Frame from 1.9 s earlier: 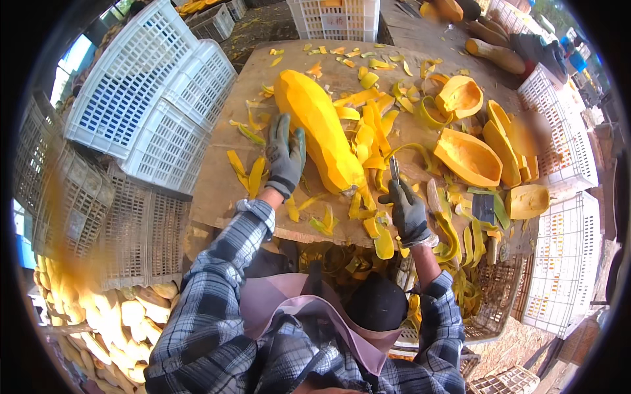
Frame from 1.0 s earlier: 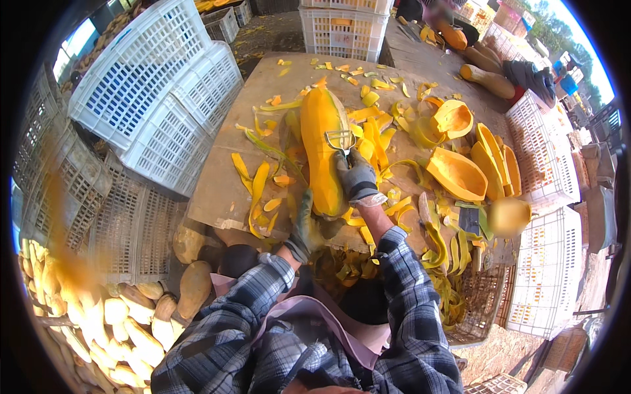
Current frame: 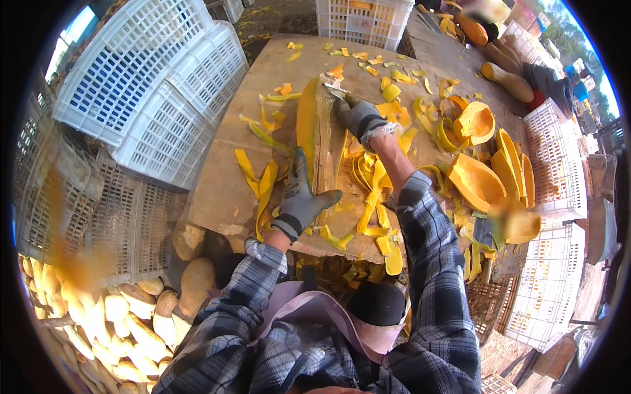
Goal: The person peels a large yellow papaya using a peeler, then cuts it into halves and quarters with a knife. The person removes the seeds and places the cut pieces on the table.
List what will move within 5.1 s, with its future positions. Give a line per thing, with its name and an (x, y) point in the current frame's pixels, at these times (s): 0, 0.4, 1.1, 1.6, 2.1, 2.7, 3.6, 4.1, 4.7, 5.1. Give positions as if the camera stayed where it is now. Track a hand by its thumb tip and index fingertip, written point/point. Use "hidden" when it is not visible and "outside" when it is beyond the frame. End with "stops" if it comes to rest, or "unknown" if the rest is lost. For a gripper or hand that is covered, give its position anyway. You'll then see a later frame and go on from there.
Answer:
large yellow papaya: (321, 136) (324, 132) (342, 142) (349, 140) (349, 140) (350, 136) (336, 147) (334, 151) (333, 151) (325, 152)
metal Y-shaped peeler: (337, 93) (375, 137) (357, 86) (358, 69) (354, 67) (352, 64) (357, 67) (348, 127) (367, 72) (351, 115)
left hand: (339, 194)/(297, 150) (344, 190)/(298, 148) (361, 171)/(330, 118) (364, 169)/(336, 116) (367, 169)/(337, 118) (366, 166)/(328, 118) (340, 229)/(305, 185) (336, 226)/(306, 185) (335, 229)/(302, 189) (330, 225)/(302, 189)
right hand: (337, 99)/(342, 100) (380, 150)/(377, 142) (359, 88)/(374, 102) (364, 77)/(379, 84) (370, 85)/(375, 79) (344, 69)/(367, 73) (360, 82)/(370, 86) (345, 148)/(360, 133) (366, 81)/(371, 101) (356, 132)/(355, 135)

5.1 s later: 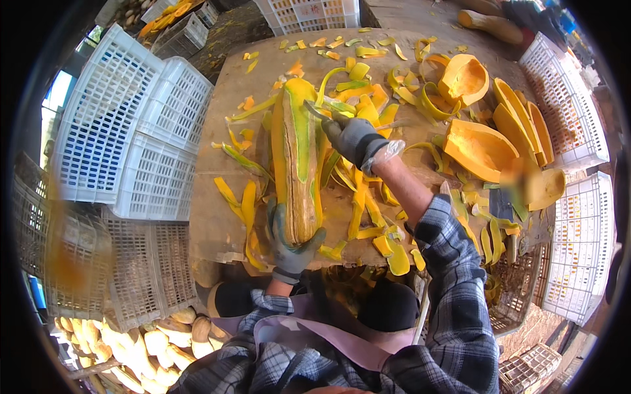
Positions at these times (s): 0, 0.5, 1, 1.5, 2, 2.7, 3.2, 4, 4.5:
large yellow papaya: (298, 161) (297, 157) (304, 153) (305, 156) (300, 150) (308, 150) (308, 154) (318, 151) (312, 144)
metal Y-shaped peeler: (317, 112) (298, 74) (314, 148) (307, 82) (339, 212) (313, 154) (291, 87) (311, 127) (312, 177)
left hand: (323, 234)/(280, 206) (325, 235)/(274, 206) (331, 226)/(282, 197) (333, 230)/(283, 203) (341, 221)/(287, 198) (349, 219)/(299, 202) (350, 222)/(299, 204) (353, 220)/(303, 203) (353, 215)/(306, 199)
right hand: (324, 130)/(329, 132) (301, 82)/(320, 87) (320, 168)/(331, 146) (306, 94)/(323, 98) (336, 224)/(352, 194) (313, 172)/(336, 143) (289, 93)/(310, 84) (304, 148)/(331, 123) (315, 195)/(343, 163)

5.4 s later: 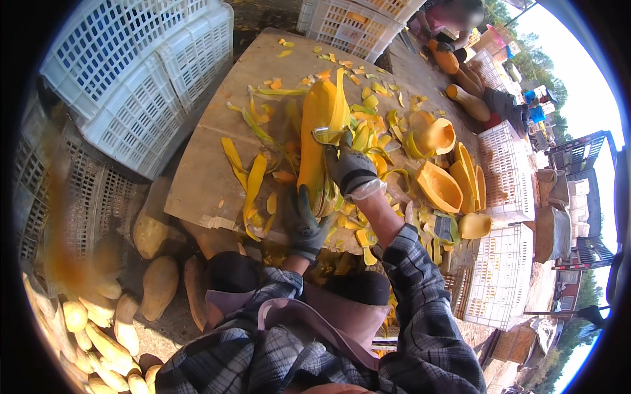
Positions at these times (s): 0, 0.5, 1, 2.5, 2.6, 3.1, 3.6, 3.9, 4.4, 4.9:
metal Y-shaped peeler: (328, 137) (319, 88) (335, 212) (321, 128) (322, 166) (331, 97) (350, 182) (331, 107) (339, 163) (344, 235)
left hand: (326, 212)/(296, 185) (322, 216)/(295, 188) (325, 213)/(299, 186) (324, 215)/(288, 177) (323, 212)/(290, 175) (305, 195)/(290, 172) (322, 210)/(292, 178) (324, 215)/(294, 180) (337, 213)/(305, 183) (346, 210)/(311, 181)
right hand: (321, 148)/(337, 136) (323, 100)/(333, 94) (344, 218)/(354, 201) (322, 142)/(327, 140) (327, 180)/(332, 172) (338, 111)/(332, 119) (354, 194)/(353, 182) (332, 120)/(339, 116) (341, 180)/(355, 161) (354, 235)/(367, 215)

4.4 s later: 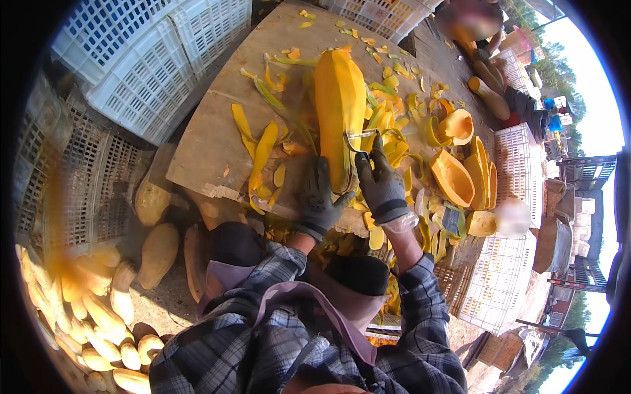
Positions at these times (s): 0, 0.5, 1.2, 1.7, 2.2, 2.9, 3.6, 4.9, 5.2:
metal Y-shaped peeler: (360, 142) (355, 217) (363, 197) (348, 136) (365, 127) (347, 149) (337, 95) (386, 174) (367, 184)
right hand: (361, 160)/(376, 142) (367, 218)/(381, 199) (363, 205)/(383, 181) (347, 148)/(366, 137) (367, 144)/(388, 127) (349, 163)/(364, 146) (334, 115)/(358, 89) (389, 190)/(396, 176) (375, 198)/(376, 191)

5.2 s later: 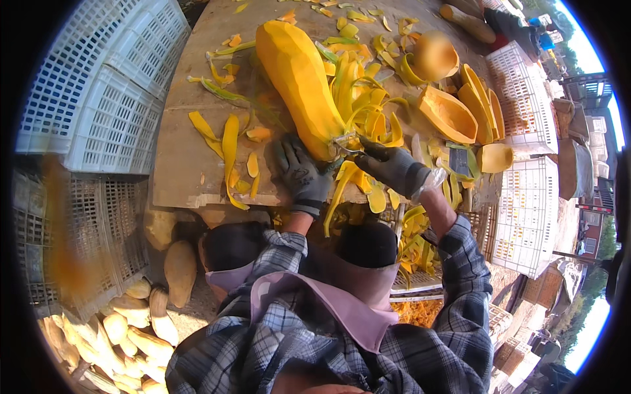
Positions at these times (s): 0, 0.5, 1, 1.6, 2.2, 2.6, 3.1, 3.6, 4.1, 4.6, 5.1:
large yellow papaya: (301, 89) (306, 89) (301, 91) (319, 88) (318, 69) (311, 83) (309, 90) (283, 96) (287, 96) (291, 100) (298, 99)
metal Y-shaped peeler: (348, 146) (379, 132) (322, 106) (338, 117) (342, 120) (386, 161) (367, 181) (343, 129) (316, 135) (300, 74) (292, 72)
left hand: (339, 161)/(296, 137) (299, 69)/(301, 46) (311, 65)/(317, 51) (345, 68)/(341, 65) (356, 69)/(352, 62) (345, 65)/(339, 63) (330, 66)/(332, 55) (289, 53)/(294, 43) (279, 45)/(285, 33) (288, 32)/(288, 26) (295, 31)/(291, 27)
right hand: (359, 159)/(362, 150) (378, 150)/(368, 151) (340, 127)/(342, 112) (351, 137)/(355, 118) (349, 137)/(355, 120) (389, 176)/(395, 147) (376, 188)/(380, 163) (348, 144)/(347, 125) (333, 143)/(330, 121) (315, 91)/(322, 78) (305, 95)/(314, 70)

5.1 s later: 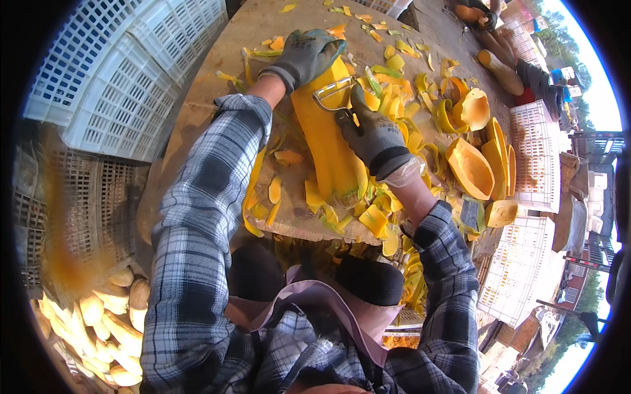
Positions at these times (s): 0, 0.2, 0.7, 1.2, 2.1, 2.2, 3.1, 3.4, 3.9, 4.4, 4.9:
large yellow papaya: (327, 123) (321, 117) (323, 122) (328, 130) (342, 126) (342, 131) (347, 122) (346, 121) (346, 114) (341, 120) (320, 126)
metal Y-shaped peeler: (334, 97) (363, 187) (344, 102) (376, 206) (353, 179) (361, 185) (373, 208) (383, 192) (385, 204) (403, 230) (340, 182)
left hand: (341, 49)/(336, 42) (330, 45)/(328, 38) (328, 110)/(325, 77) (363, 117)/(361, 105) (372, 119)/(368, 111) (372, 120)/(368, 112) (385, 120)/(371, 113) (381, 115)/(367, 108) (383, 112)/(371, 104) (370, 111)/(369, 103) (343, 113)/(345, 103)
right hand: (344, 127)/(356, 100) (373, 197)/(377, 174) (351, 121)/(342, 120) (381, 226)/(390, 195) (359, 206)/(377, 166) (358, 210)/(379, 172) (378, 226)/(398, 194) (385, 212)/(408, 184) (386, 222)/(407, 193) (404, 249)/(418, 224) (346, 209)/(362, 166)

